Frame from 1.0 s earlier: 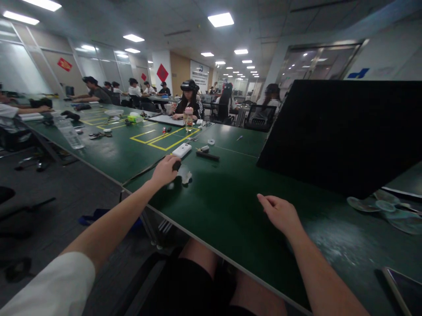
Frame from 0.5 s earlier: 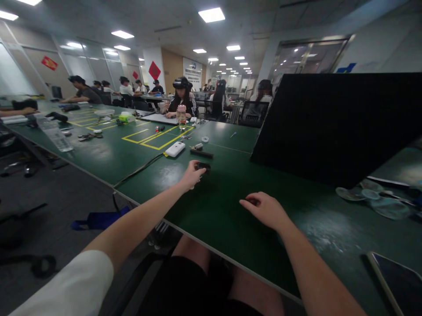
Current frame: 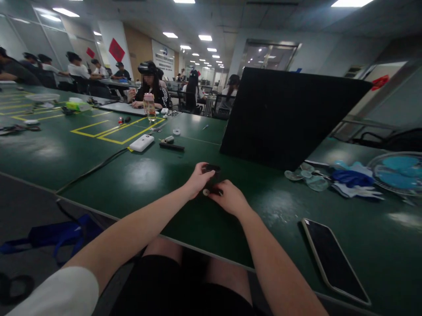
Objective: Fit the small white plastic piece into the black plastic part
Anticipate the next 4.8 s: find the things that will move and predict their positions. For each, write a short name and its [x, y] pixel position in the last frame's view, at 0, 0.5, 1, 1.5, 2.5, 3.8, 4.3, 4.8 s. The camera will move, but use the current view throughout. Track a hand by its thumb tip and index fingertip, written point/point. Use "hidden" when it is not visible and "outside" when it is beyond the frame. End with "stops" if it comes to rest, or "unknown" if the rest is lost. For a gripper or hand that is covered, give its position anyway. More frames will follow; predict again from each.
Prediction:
black plastic housing: [212, 171] [199, 174] [205, 183] [203, 179] stops
small round white plastic piece: [206, 192] [207, 192] [210, 186] [207, 181] stops
white plastic piece with pointed shaft: hidden hidden hidden [226, 188] [216, 181] [214, 185] stops
left hand: [215, 170]/[210, 163] [199, 179]/[203, 168] [208, 191]/[213, 178] [205, 186]/[207, 173] stops
right hand: [210, 194]/[213, 188] [206, 192]/[209, 192] [213, 186]/[211, 185] [215, 189]/[217, 182] [219, 182]/[216, 180] [220, 177]/[223, 191] [218, 178]/[222, 191] [220, 178]/[221, 187]

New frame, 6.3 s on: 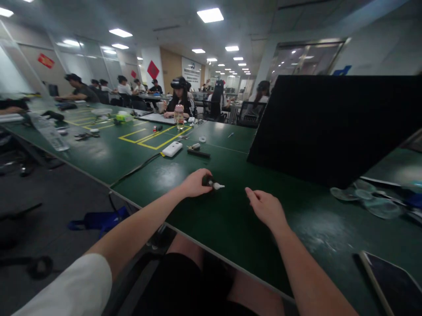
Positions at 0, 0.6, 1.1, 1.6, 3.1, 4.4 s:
black plastic housing: [207, 181] [167, 173] [198, 171] [241, 193] [235, 192] [232, 190]
small round white plastic piece: [210, 183] hidden hidden [271, 199] [239, 195] [236, 193]
white plastic piece with pointed shaft: [218, 186] [175, 179] hidden hidden [261, 194] [244, 195]
left hand: [210, 188]/[211, 176] [164, 177]/[173, 169] [200, 172]/[198, 165] [242, 185]/[238, 179] [236, 200]/[240, 187] [236, 198]/[238, 186]
right hand: [247, 190]/[249, 202] [248, 191]/[249, 201] [236, 202]/[238, 202] [243, 204]/[243, 202] [254, 195]/[253, 187] [255, 185]/[254, 205]

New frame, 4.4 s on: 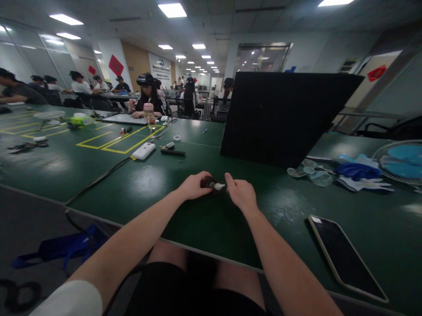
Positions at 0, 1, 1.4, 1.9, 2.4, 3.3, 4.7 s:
black plastic housing: [207, 183] [207, 182] [177, 174] [152, 173] [171, 165] [201, 175] [205, 184]
white plastic piece with pointed shaft: [219, 186] [219, 186] [186, 178] [160, 177] [166, 181] hidden [229, 194]
left hand: [211, 190]/[213, 178] [211, 190]/[213, 177] [179, 181]/[181, 170] [148, 179]/[157, 168] [173, 168]/[170, 160] [206, 181]/[204, 170] [208, 190]/[208, 178]
right hand: [226, 174]/[228, 193] [225, 176]/[231, 194] [229, 174]/[232, 192] [228, 175]/[231, 193] [223, 180]/[226, 193] [218, 191]/[224, 193] [225, 195]/[224, 191]

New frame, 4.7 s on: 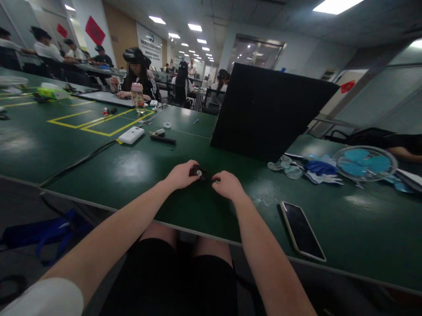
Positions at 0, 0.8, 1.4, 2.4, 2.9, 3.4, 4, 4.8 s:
black plastic housing: [196, 171] [196, 171] [195, 170] [140, 160] [143, 151] [207, 168] [189, 160] [197, 173]
small round white plastic piece: [199, 173] [198, 172] [199, 172] [160, 175] [139, 176] [167, 180] [198, 184] [202, 177]
white plastic piece with pointed shaft: [217, 181] [208, 171] [204, 174] [146, 164] [147, 163] hidden hidden hidden
left hand: [198, 176]/[198, 165] [198, 177]/[198, 166] [199, 177]/[199, 166] [136, 165]/[149, 157] [147, 152]/[144, 145] [208, 161]/[203, 158] [193, 164]/[191, 154] [198, 180]/[203, 168]
right hand: [214, 182]/[213, 178] [212, 168]/[209, 169] [206, 172]/[204, 173] [204, 175]/[203, 177] [203, 175]/[202, 179] [199, 189]/[206, 173] [198, 184]/[202, 179] [205, 176]/[202, 174]

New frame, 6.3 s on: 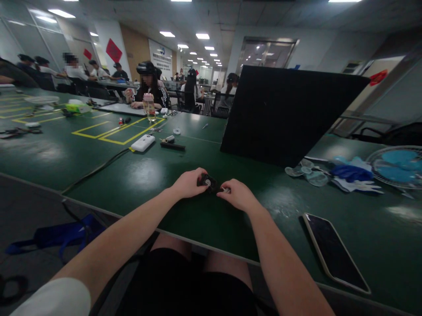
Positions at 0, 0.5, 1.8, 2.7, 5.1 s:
black plastic housing: [205, 181] [204, 180] [202, 182] [129, 163] hidden
small round white plastic piece: [208, 183] [207, 182] [206, 183] [142, 172] hidden
white plastic piece with pointed shaft: [226, 190] [221, 185] [213, 185] [149, 179] hidden
left hand: [206, 187]/[206, 175] [205, 186]/[206, 174] [204, 189]/[205, 177] [129, 168]/[128, 155] [216, 193]/[220, 187]
right hand: [217, 194]/[220, 190] [219, 188]/[220, 183] [226, 172]/[228, 191] [220, 177]/[223, 192] unknown

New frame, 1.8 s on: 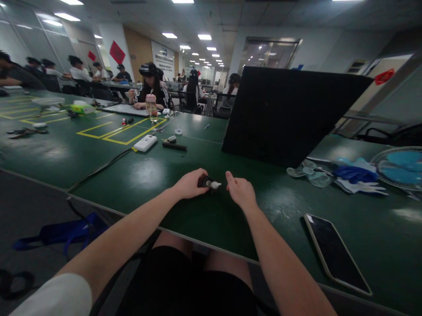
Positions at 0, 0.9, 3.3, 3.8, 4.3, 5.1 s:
black plastic housing: [204, 182] [133, 162] hidden [206, 177] stops
small round white plastic piece: [208, 183] [145, 171] hidden hidden [209, 181] [211, 181]
white plastic piece with pointed shaft: [215, 185] [153, 178] hidden [223, 184] [227, 179] [220, 180]
left hand: [207, 189]/[207, 177] [134, 167]/[133, 155] [218, 193]/[222, 187] [207, 183]/[211, 171] stops

